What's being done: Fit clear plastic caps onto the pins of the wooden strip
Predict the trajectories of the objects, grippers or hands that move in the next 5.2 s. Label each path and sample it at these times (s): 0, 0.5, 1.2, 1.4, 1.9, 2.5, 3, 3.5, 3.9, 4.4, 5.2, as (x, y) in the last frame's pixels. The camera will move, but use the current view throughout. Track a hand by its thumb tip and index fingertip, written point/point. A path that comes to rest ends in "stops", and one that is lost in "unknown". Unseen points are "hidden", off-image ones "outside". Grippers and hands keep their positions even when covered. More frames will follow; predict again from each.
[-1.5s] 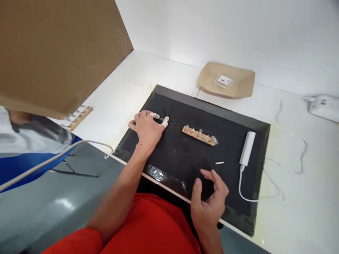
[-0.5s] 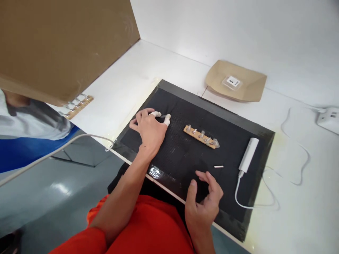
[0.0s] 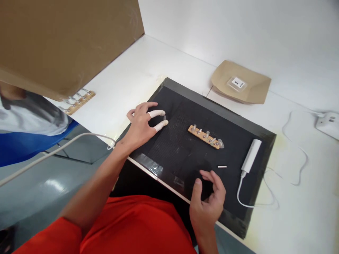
small clear plastic cap: (165, 118) (165, 120) (166, 119) (166, 118) (199, 134) (202, 129) stops
left hand: (165, 121)/(166, 117) (168, 124)/(167, 118) (169, 122)/(166, 118) (169, 122)/(166, 118) (198, 138)/(198, 133) (201, 132)/(202, 130) (199, 134)/(204, 129) (202, 141)/(201, 132) (197, 143)/(206, 126) (196, 136)/(197, 127) (202, 101)/(204, 90)
right hand: (198, 180)/(210, 171) (196, 179)/(209, 170) (195, 179)/(209, 171) (196, 178)/(209, 170) (195, 177)/(206, 169) (192, 177)/(200, 168) (192, 177)/(201, 168) (192, 177)/(201, 169) (192, 179)/(204, 168) (194, 179)/(206, 168) (196, 184)/(216, 172)

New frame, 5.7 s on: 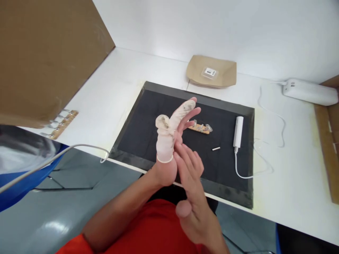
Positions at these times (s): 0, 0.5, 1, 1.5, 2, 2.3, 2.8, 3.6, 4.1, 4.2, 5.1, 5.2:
left hand: (190, 126)/(204, 92) (137, 117)/(174, 105) (162, 94)/(192, 96) (151, 107)/(177, 94) (142, 79)/(154, 65) (162, 48)/(165, 47) (170, 54)/(179, 52) (170, 55)/(185, 56) (187, 68)/(184, 57) (187, 68)/(185, 57) (189, 70)/(189, 61) (189, 70)/(190, 63)
right hand: (172, 209)/(175, 152) (145, 198)/(151, 151) (160, 177)/(167, 142) (176, 178)/(180, 144) (201, 161)/(199, 137) (201, 122)/(200, 120) (188, 123)/(187, 121) (188, 124)/(187, 122) (190, 120)/(191, 119) (190, 120)/(192, 119) (187, 125)/(194, 101) (186, 126)/(192, 101)

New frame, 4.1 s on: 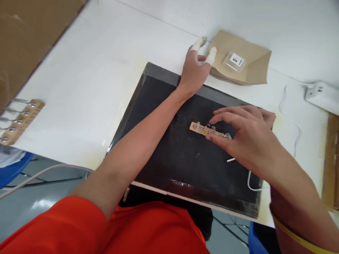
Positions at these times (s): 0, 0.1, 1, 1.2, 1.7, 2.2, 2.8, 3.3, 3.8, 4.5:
left hand: (210, 50)/(208, 30) (210, 50)/(209, 31) (211, 54)/(213, 38) (211, 54)/(213, 42) (211, 54)/(214, 44) (212, 55)/(215, 47) (214, 55)/(218, 42) (213, 57)/(218, 34) (213, 58)/(216, 38) (216, 55)/(215, 34)
right hand: (209, 127)/(211, 126) (210, 128)/(212, 127) (200, 130)/(213, 100) (199, 131)/(212, 101) (197, 132)/(210, 99) (197, 130)/(212, 98) (197, 133)/(208, 98) (223, 108)/(214, 106) (207, 120)/(194, 120) (213, 116)/(204, 117)

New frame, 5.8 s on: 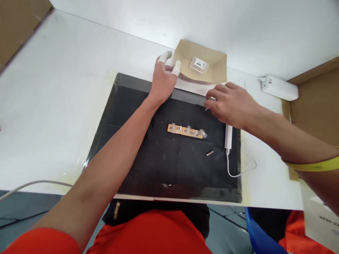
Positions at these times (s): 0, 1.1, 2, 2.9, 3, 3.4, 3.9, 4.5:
small clear plastic cap: (207, 109) (207, 108) (207, 106) (207, 116) (207, 116) (207, 117) (191, 125) (181, 128)
right hand: (209, 108)/(206, 110) (209, 117)/(205, 90) (207, 109)/(210, 79) (208, 122)/(218, 90) (206, 121)/(218, 88) (209, 119)/(214, 88) (193, 126)/(206, 83) (183, 130)/(183, 96)

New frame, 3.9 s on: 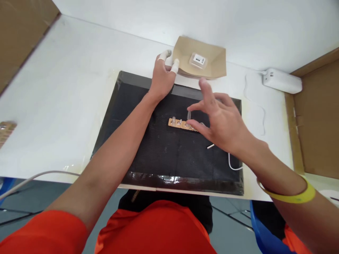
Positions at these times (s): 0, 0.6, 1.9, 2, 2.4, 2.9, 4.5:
small clear plastic cap: (189, 116) (181, 121) stops
left hand: (179, 62)/(174, 53) (177, 60)/(176, 54) (179, 59)/(174, 49) (178, 56)/(173, 46) (152, 63)/(151, 57) outside/(123, 213) (106, 180)/(157, 119)
right hand: (192, 118)/(201, 72) (183, 123)/(181, 88) (214, 144)/(268, 97) (218, 149)/(269, 110) (219, 185)/(226, 175) outside/(190, 201) outside/(163, 211)

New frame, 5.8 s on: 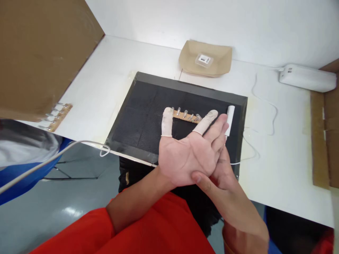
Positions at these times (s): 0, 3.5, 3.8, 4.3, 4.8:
left hand: (167, 106)/(227, 106) (94, 85)/(132, 68) (92, 75)/(140, 67) (109, 69)/(145, 62) (148, 56)/(158, 53)
right hand: (192, 168)/(219, 129) (144, 178)/(150, 128) (151, 176)/(155, 123) (192, 136)/(194, 130) (202, 134)/(236, 116)

